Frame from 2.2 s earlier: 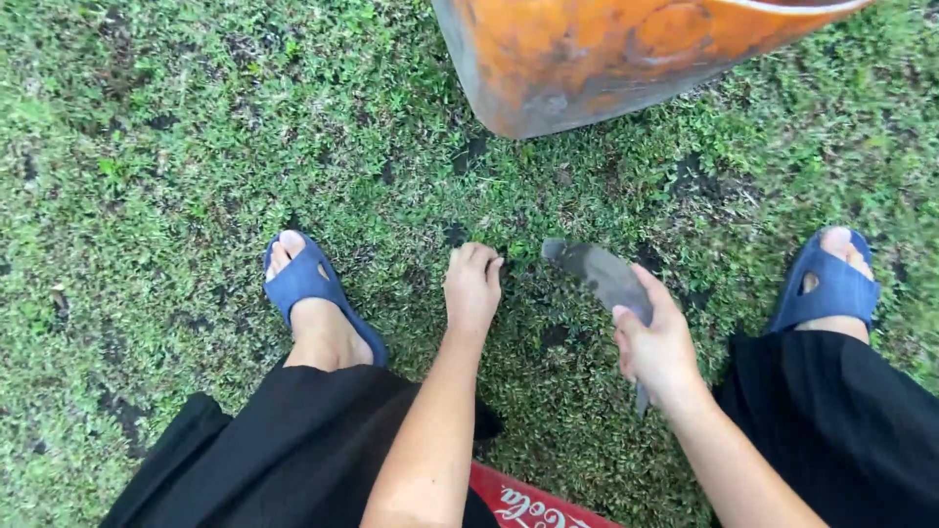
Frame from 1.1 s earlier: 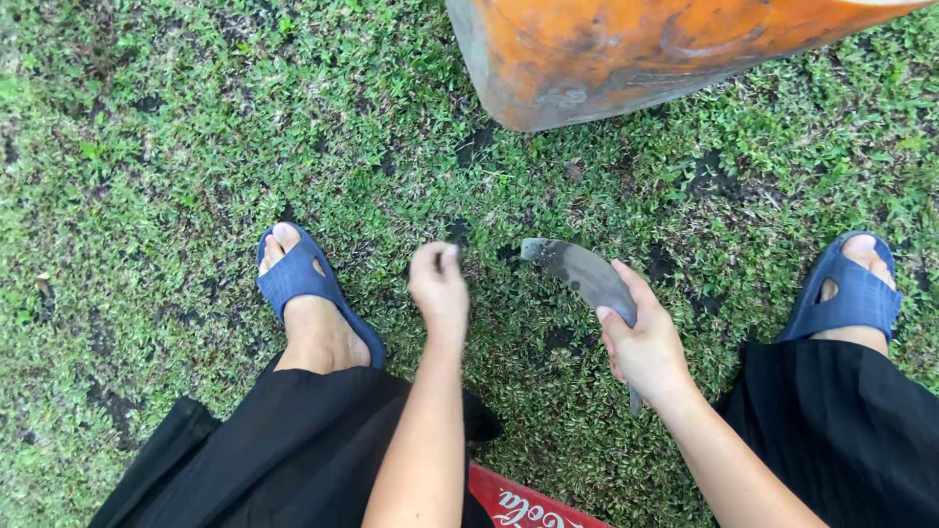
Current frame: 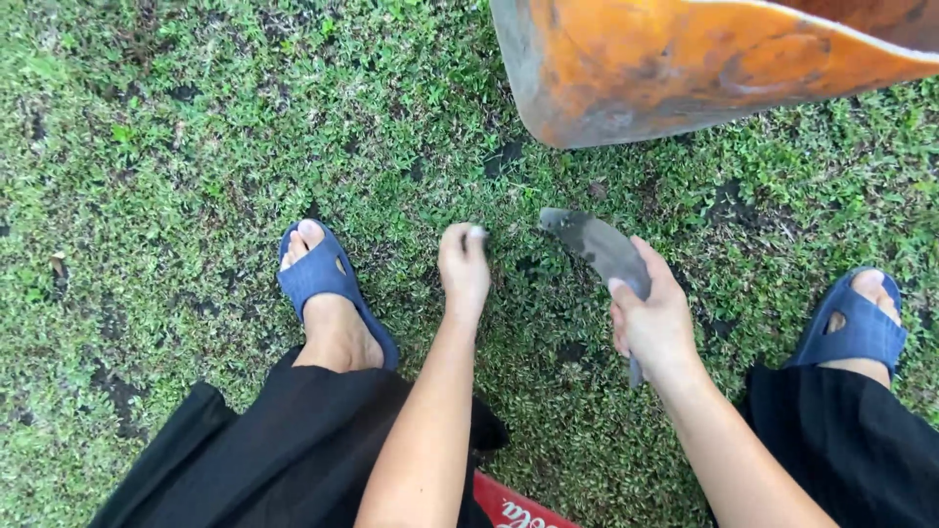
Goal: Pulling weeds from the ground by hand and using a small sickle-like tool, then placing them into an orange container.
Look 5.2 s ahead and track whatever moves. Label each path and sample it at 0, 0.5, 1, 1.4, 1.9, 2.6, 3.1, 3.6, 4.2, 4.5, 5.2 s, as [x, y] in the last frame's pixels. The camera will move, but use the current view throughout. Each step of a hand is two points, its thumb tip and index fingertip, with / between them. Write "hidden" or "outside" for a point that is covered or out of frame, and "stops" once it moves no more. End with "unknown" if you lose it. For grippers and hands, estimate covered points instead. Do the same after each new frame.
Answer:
curved metal sickle: [613, 255] [641, 238] [654, 140] [672, 234] [655, 275] [691, 280] [651, 256] [619, 235] [569, 205] [557, 204] [601, 211]
orange plastic container: [690, 56] [690, 56] [663, 18] [652, 43] stops
small bunch of weeds: [511, 212] [536, 184] [520, 205] [529, 197] [541, 189] [522, 195] [509, 199] [544, 184] [503, 176] [482, 172] hidden
left hand: [485, 232]/[482, 232] [545, 191]/[537, 179] [528, 202]/[528, 199] [570, 201]/[554, 178] [552, 218]/[553, 209] [589, 238]/[593, 234] [515, 192]/[520, 184] [555, 189]/[552, 175] [444, 160]/[449, 157] [491, 182]/[489, 161] [501, 171]/[492, 173]
right hand: [612, 284]/[634, 237] [637, 265]/[665, 221] [651, 176]/[683, 123] [675, 264]/[694, 216] [656, 307]/[680, 268] [689, 317]/[717, 270] [654, 289]/[678, 241] [617, 263]/[644, 221] [577, 240]/[600, 190] [563, 233]/[583, 185] [602, 245]/[624, 193]

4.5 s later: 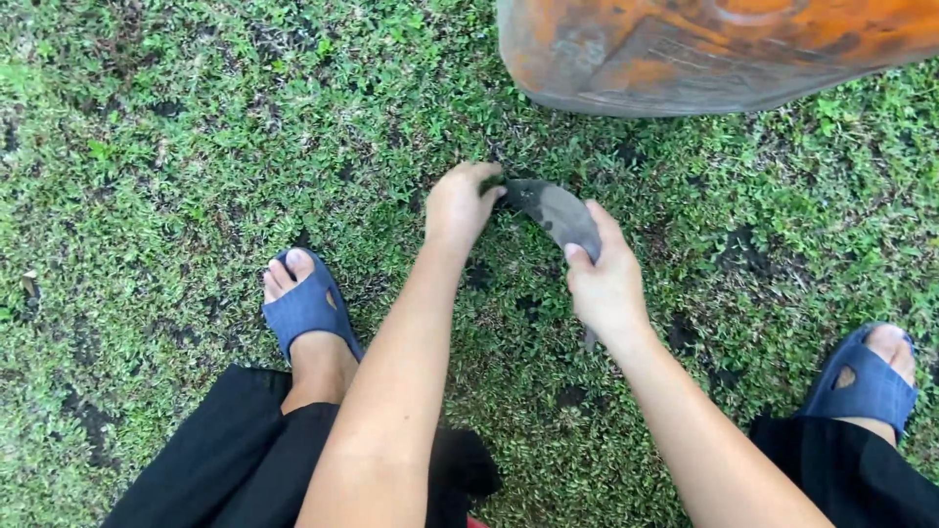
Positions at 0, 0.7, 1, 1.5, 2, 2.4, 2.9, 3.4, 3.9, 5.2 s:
curved metal sickle: [566, 219] [611, 228] [624, 236] [614, 245] [638, 275] [616, 304] [624, 322] [670, 339] [656, 399] [692, 414]
left hand: [499, 193]/[497, 173] [510, 183]/[500, 184] [520, 191]/[512, 196] [522, 209]/[518, 209] [524, 273]/[502, 281] [491, 286]/[482, 267] [493, 264]/[492, 262] [551, 371]/[540, 364] [543, 361]/[549, 361] [576, 365]/[569, 365]
right hand: [572, 249]/[594, 201] [613, 262]/[635, 210] [625, 269]/[646, 219] [614, 279]/[634, 227] [641, 316]/[661, 264] [624, 343]/[640, 290] [628, 357]/[643, 304] [674, 374]/[687, 327] [667, 437]/[673, 388] [697, 450]/[714, 403]

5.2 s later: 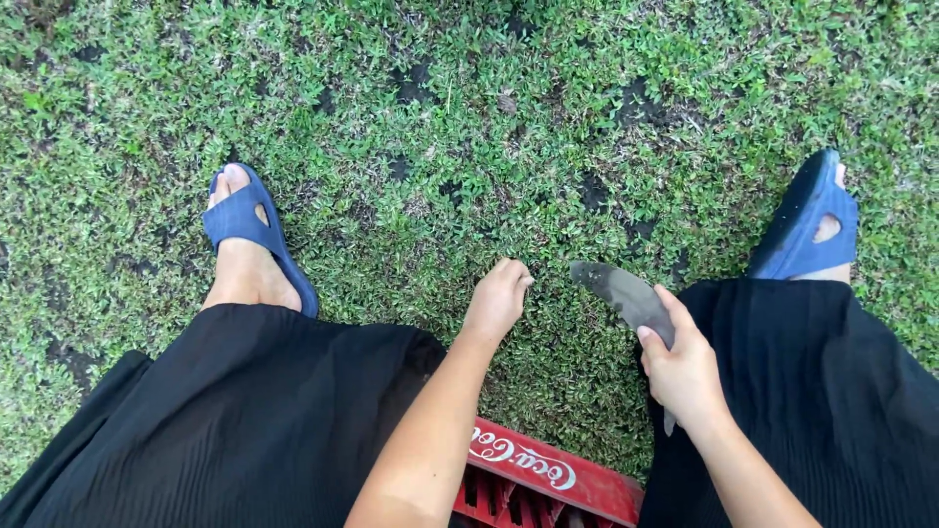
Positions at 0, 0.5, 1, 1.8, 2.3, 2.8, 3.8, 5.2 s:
curved metal sickle: [634, 301] [636, 299] [623, 315] [686, 325] [673, 325] [652, 324] [652, 328] [513, 268]
left hand: [529, 277]/[523, 277] [519, 281]/[511, 281] [520, 301]/[528, 295] [547, 281]/[547, 286] [566, 301]/[570, 290] [555, 297]/[556, 292] [550, 320]/[571, 302] [417, 292]/[412, 283]
right hand: [639, 333]/[656, 287] [640, 332]/[658, 286] [634, 344]/[647, 299] [692, 354]/[707, 317] [675, 351]/[691, 311] [656, 349]/[670, 311] [659, 355]/[671, 314] [527, 288]/[526, 240]

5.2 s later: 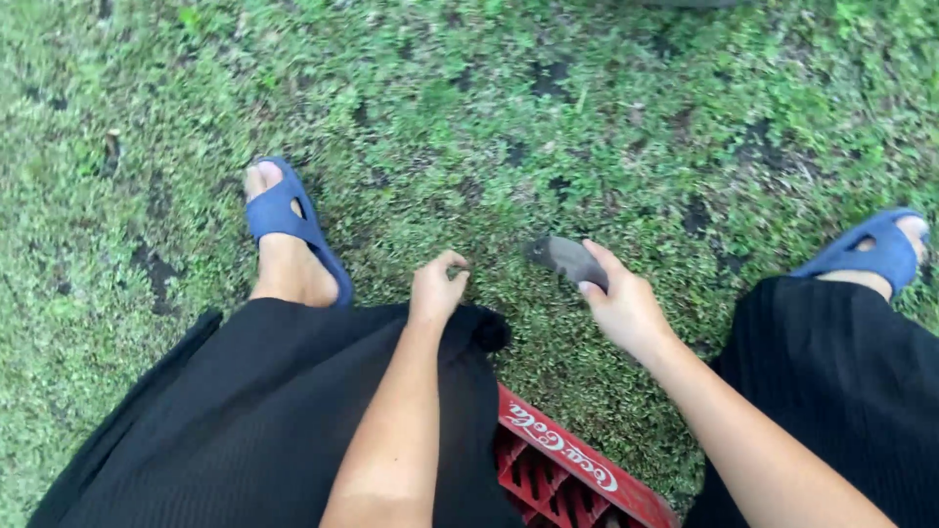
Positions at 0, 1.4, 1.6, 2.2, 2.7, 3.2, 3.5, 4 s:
curved metal sickle: [575, 263] [649, 280] [635, 273] [560, 282] [546, 296] [594, 262] [580, 261] [526, 287]
small bunch of weeds: [453, 273] [545, 272] [487, 267] [484, 277] [494, 287] [475, 281] [464, 277] [478, 277]
left hand: [468, 273]/[464, 263] [548, 271]/[550, 270] [495, 253]/[495, 254] [492, 279]/[493, 262] [500, 292]/[509, 274] [509, 289]/[513, 284] [477, 271]/[476, 270] [483, 272]/[487, 261]
right hand: [586, 284]/[593, 238] [659, 312]/[670, 267] [645, 304]/[655, 257] [572, 309]/[575, 262] [559, 329]/[567, 284] [605, 291]/[618, 238] [585, 289]/[596, 238] [538, 308]/[541, 264]

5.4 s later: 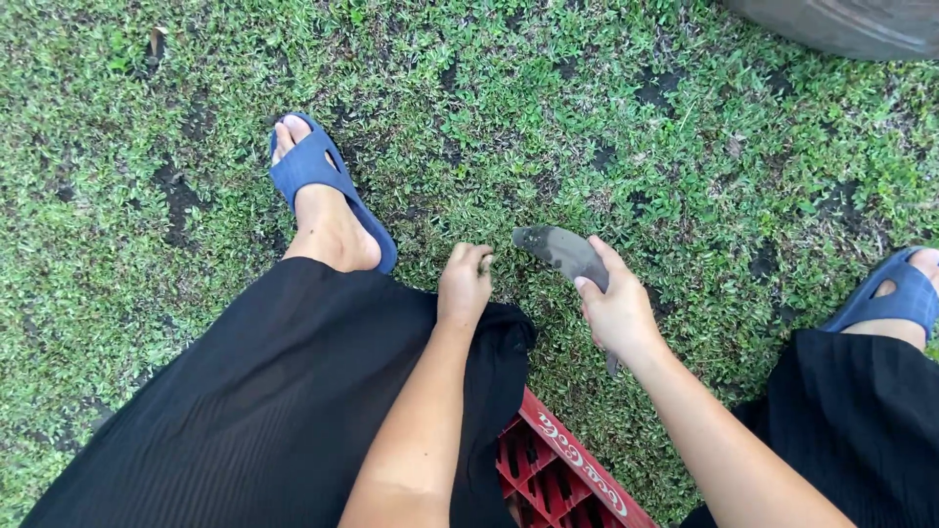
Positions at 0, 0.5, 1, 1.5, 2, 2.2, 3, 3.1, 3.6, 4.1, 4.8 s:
curved metal sickle: [575, 257] [575, 253] [567, 250] [540, 262] [558, 216] [541, 202] [597, 209] [603, 201] [592, 219] [568, 226] [609, 218]
small bunch of weeds: [483, 265] [472, 253] [460, 239] [484, 246] [468, 231] [443, 207] [445, 215] [443, 209] [476, 185] [475, 186] [506, 189]
left hand: [488, 256]/[486, 251] [501, 255]/[499, 249] [474, 235]/[472, 243] [490, 245]/[491, 225] [485, 227]/[482, 225] [457, 200]/[458, 198] [460, 205]/[458, 200] [456, 202]/[456, 197] [483, 186]/[485, 171] [489, 187]/[493, 178] [508, 193]/[515, 170]
right hand: [577, 284]/[593, 238] [576, 281]/[592, 235] [573, 277]/[587, 232] [548, 287]/[563, 242] [561, 245]/[580, 198] [542, 228]/[562, 185] [601, 242]/[624, 192] [604, 236]/[627, 186] [598, 251]/[613, 200] [569, 253]/[595, 213] [605, 251]/[632, 206]

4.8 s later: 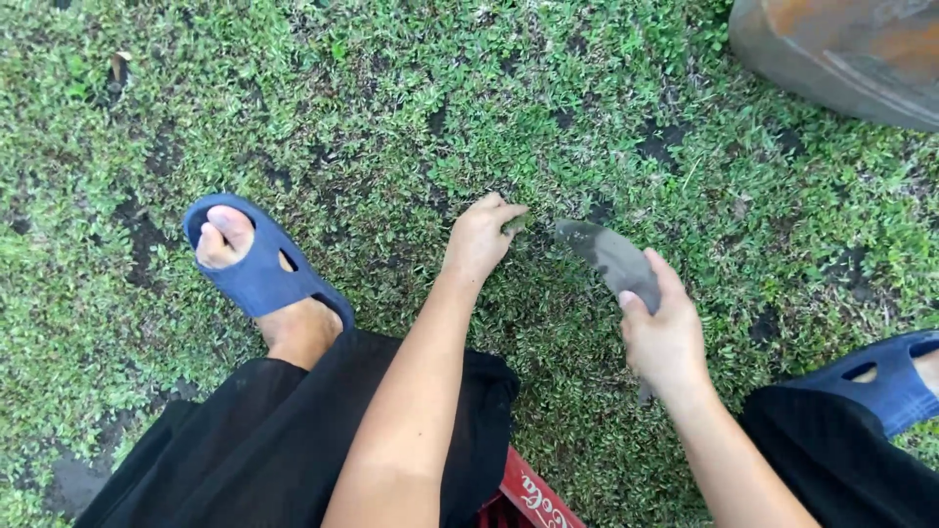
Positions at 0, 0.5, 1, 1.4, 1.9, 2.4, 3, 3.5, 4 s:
curved metal sickle: [622, 264] [640, 264] [606, 214] [580, 139] [614, 171] [535, 121] [534, 117] [663, 120] [684, 124]
small bunch of weeds: [511, 226] [453, 220] [483, 181] [504, 83] [507, 101] [413, 88] [460, 107] [497, 96] [571, 41]
left hand: [513, 230]/[521, 207] [476, 218]/[474, 209] [504, 181]/[493, 172] [512, 92]/[509, 77] [519, 108]/[513, 101] [424, 92]/[421, 71] [475, 102]/[471, 93] [513, 93]/[509, 88] [583, 61]/[579, 24]
right hand: [620, 299]/[644, 252] [639, 297]/[662, 248] [609, 248]/[629, 198] [578, 163]/[604, 131] [614, 201]/[637, 161] [535, 151]/[561, 99] [540, 152]/[568, 99] [655, 148]/[690, 108] [677, 155]/[713, 113]

